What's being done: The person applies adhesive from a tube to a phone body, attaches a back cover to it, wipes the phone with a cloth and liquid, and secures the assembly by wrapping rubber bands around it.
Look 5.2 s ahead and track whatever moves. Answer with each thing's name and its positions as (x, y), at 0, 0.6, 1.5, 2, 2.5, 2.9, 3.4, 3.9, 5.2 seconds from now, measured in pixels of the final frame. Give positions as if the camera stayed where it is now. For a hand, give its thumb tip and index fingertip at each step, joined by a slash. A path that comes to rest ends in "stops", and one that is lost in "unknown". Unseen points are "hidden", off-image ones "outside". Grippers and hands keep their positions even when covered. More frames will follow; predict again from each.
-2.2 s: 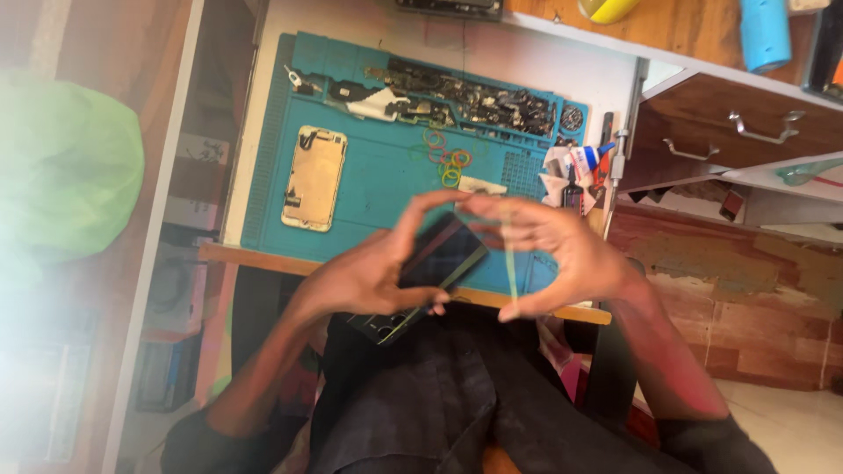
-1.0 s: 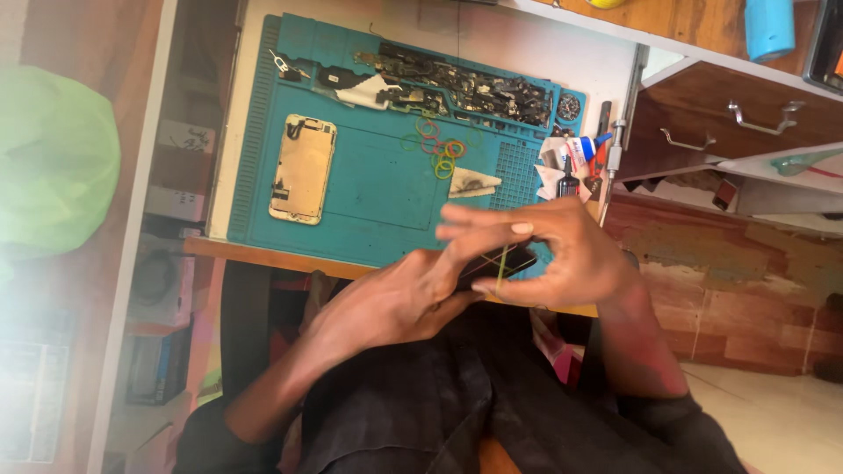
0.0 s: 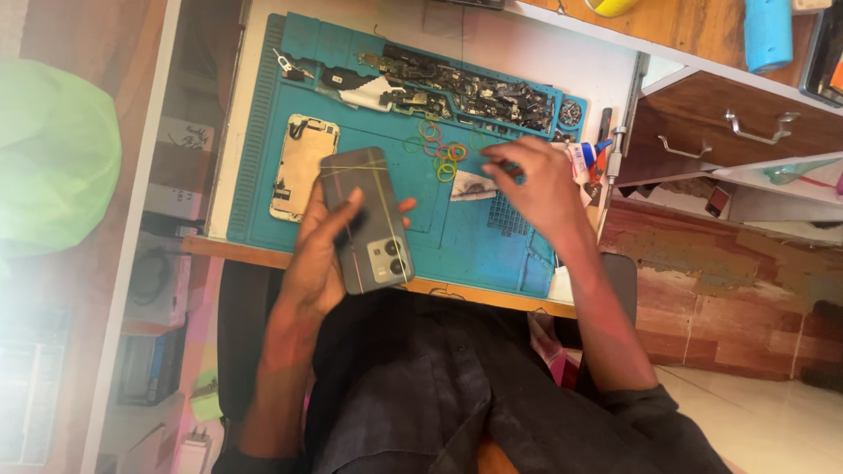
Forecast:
dark blue smartphone: (366, 220) (393, 231) (389, 198) (354, 164) (400, 187) (334, 216) (338, 220) (343, 213) (420, 197)
yellow-green rubber band: (353, 167) (393, 183) (378, 154) (339, 136) (372, 144) (294, 187) (301, 189) (309, 181) (402, 154)
yellow rubber band: (447, 171) (447, 171) (432, 196) (444, 210) (516, 225) (495, 197) (423, 196) (436, 203) (436, 203)
pink rubber band: hidden hidden hidden (442, 220) (442, 220) (442, 220) (442, 219) (441, 219) (519, 242)
left hand: (360, 190)/(349, 156) (417, 221)/(371, 153) (431, 197)/(424, 200) (397, 183)/(387, 176) (416, 187)/(418, 169) (350, 207)/(347, 193) (351, 208)/(349, 199) (359, 204)/(357, 195) (447, 209)/(449, 193)
right hand: (488, 168)/(484, 153) (446, 163)/(454, 156) (473, 206)/(474, 195) (519, 226)/(488, 206) (484, 262)/(499, 162) (477, 206)/(474, 180) (422, 200)/(422, 186) (444, 226)/(448, 219) (487, 248)/(527, 153)

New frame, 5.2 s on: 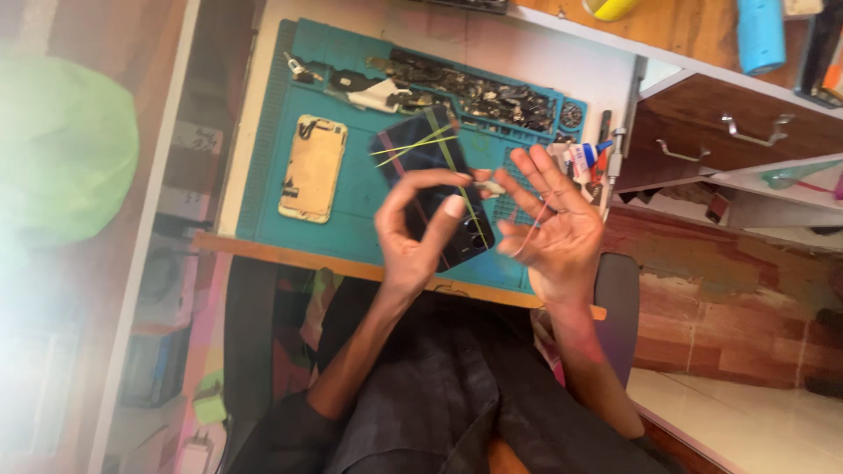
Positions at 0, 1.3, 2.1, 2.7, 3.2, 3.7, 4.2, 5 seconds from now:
dark blue smartphone: (432, 188) (472, 252) (500, 238) (469, 258) (434, 259) (429, 261) (394, 235) (376, 190)
yellow-green rubber band: (415, 145) (421, 305) hidden hidden (391, 317) (389, 315) (381, 287) hidden
pink rubber band: (531, 232) (498, 246) (534, 223) (491, 251) (466, 224) (462, 226) (402, 187) (365, 139)
green rubber band: hidden hidden hidden hidden hidden hidden (450, 152) (424, 171)
left hand: (458, 200)/(460, 184) (470, 264)/(483, 208) (498, 257)/(489, 192) (449, 283)/(479, 228) (443, 251)/(437, 196) (428, 245)/(434, 188) (391, 206)/(392, 183) (415, 195)/(395, 173)
right hand: (498, 239)/(538, 146) (534, 304)/(534, 290) (526, 261)/(560, 129) (493, 283)/(464, 234) (528, 212)/(513, 176) (505, 232)/(485, 197) (461, 152)/(454, 136) (434, 175)/(433, 168)

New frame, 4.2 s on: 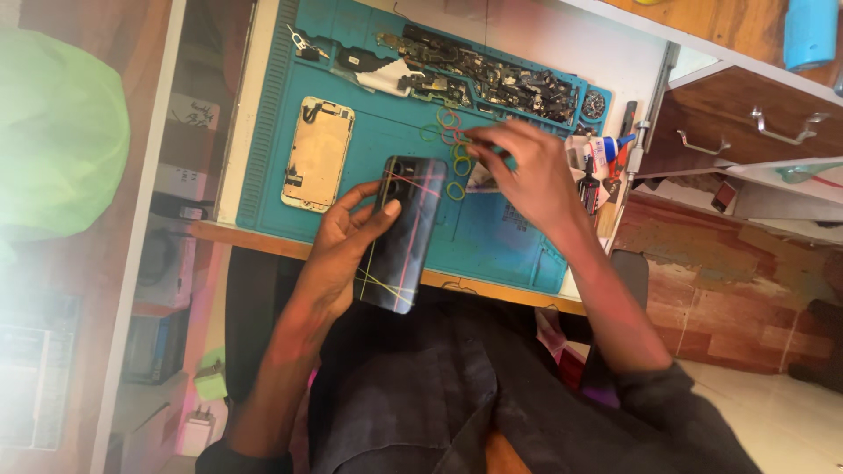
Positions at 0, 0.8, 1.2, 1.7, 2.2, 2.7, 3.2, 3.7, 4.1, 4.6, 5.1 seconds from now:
dark blue smartphone: (400, 234) (385, 189) (363, 167) (461, 239) (483, 260) (484, 261) (493, 207) (554, 279) (503, 270) (488, 257) (492, 256)
yellow-green rubber band: (385, 288) hidden hidden hidden hidden hidden (461, 288) (447, 294) (437, 299) (426, 305) (427, 308)
pink rubber band: (412, 187) (380, 136) (362, 125) (500, 215) (518, 252) (527, 247) (512, 141) (593, 273) (551, 263) (545, 243) (545, 242)
green rubber band: (462, 149) (436, 169) (484, 216) (583, 248) (508, 253) (503, 268) (619, 242) (564, 272) (504, 272) (501, 251) (504, 252)
left hand: (399, 205)/(400, 179) (426, 197)/(406, 172) (397, 197)/(386, 196) (454, 254)/(457, 190) (454, 278)/(488, 217) (470, 277)/(471, 234) (469, 198)/(482, 184) (512, 299)/(539, 265) (499, 292)/(501, 236) (496, 251)/(479, 203) (489, 260)/(481, 216)
right hand: (474, 149)/(468, 132) (446, 175)/(445, 166) (622, 227)/(583, 242) (562, 272)/(586, 153) (492, 285)/(487, 225) (530, 323)/(501, 286) (771, 340)/outside (531, 308)/(521, 220) (524, 304)/(508, 267) (528, 302)/(515, 236) (524, 294)/(521, 234)

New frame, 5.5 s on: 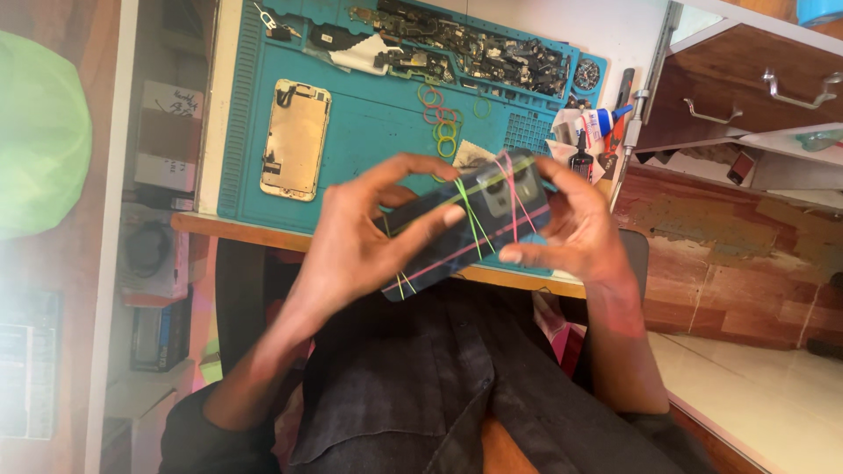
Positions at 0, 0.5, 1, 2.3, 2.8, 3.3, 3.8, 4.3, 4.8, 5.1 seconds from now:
dark blue smartphone: (461, 225) (457, 211) (455, 212) (393, 186) (381, 159) (354, 128) (400, 140) (433, 194) (470, 230) (512, 241)
yellow-green rubber band: (402, 283) (396, 266) (400, 274) (379, 250) (408, 224) (426, 216) (445, 209) (518, 220) (536, 230) (560, 232)
pink rubber band: (515, 195) (500, 179) (497, 178) (397, 132) (375, 110) (344, 87) (377, 91) (380, 176) (388, 215) (393, 238)
green rubber band: (473, 217) (462, 201) (461, 203) (392, 172) (381, 148) (354, 128) (398, 133) (423, 194) (442, 230) (440, 237)
thin green rubber band: (481, 108) (481, 108) (481, 108) (482, 116) (462, 151) (459, 201) (526, 212) (501, 214) (514, 229) (503, 236)
left hand: (455, 216)/(448, 171) (439, 191)/(438, 170) (437, 194)/(428, 177) (369, 190)/(386, 170) (411, 183)/(409, 157) (397, 160)/(386, 160) (426, 171)/(431, 150) (462, 225)/(390, 149) (465, 252)/(498, 166) (456, 265)/(514, 210)
right hand: (509, 257)/(511, 165) (496, 231)/(518, 141) (484, 241)/(512, 139) (486, 124)/(486, 114) (471, 155)/(466, 157) (510, 266)/(466, 239) (496, 248)/(527, 129) (482, 223)/(486, 184) (498, 250)/(489, 216) (495, 276)/(480, 195)

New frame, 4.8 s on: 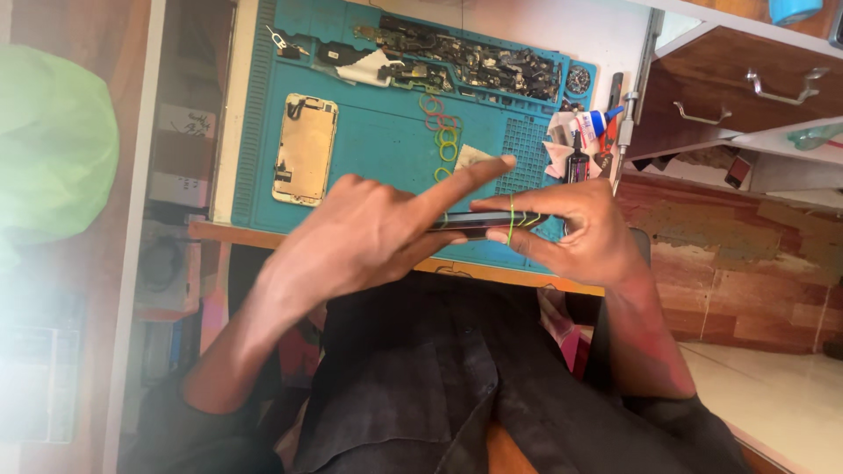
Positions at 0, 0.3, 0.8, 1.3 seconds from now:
dark blue smartphone: (468, 221) (508, 229) (458, 203) (454, 161)
yellow-green rubber band: (531, 219) (553, 218) (496, 157) (460, 88)
pink rubber band: (389, 207) (394, 229) (402, 267) (440, 253)
green rubber band: (441, 221) (439, 228) (434, 240) (454, 206)
thin green rubber band: (511, 221) (500, 226) (501, 240) (584, 198)
left hand: (464, 242)/(492, 157) (455, 255)/(508, 198) (433, 203)/(440, 178) (427, 173)/(429, 142)
right hand: (495, 240)/(485, 208) (493, 265)/(476, 186) (573, 323)/(542, 317) (666, 234)/(773, 142)

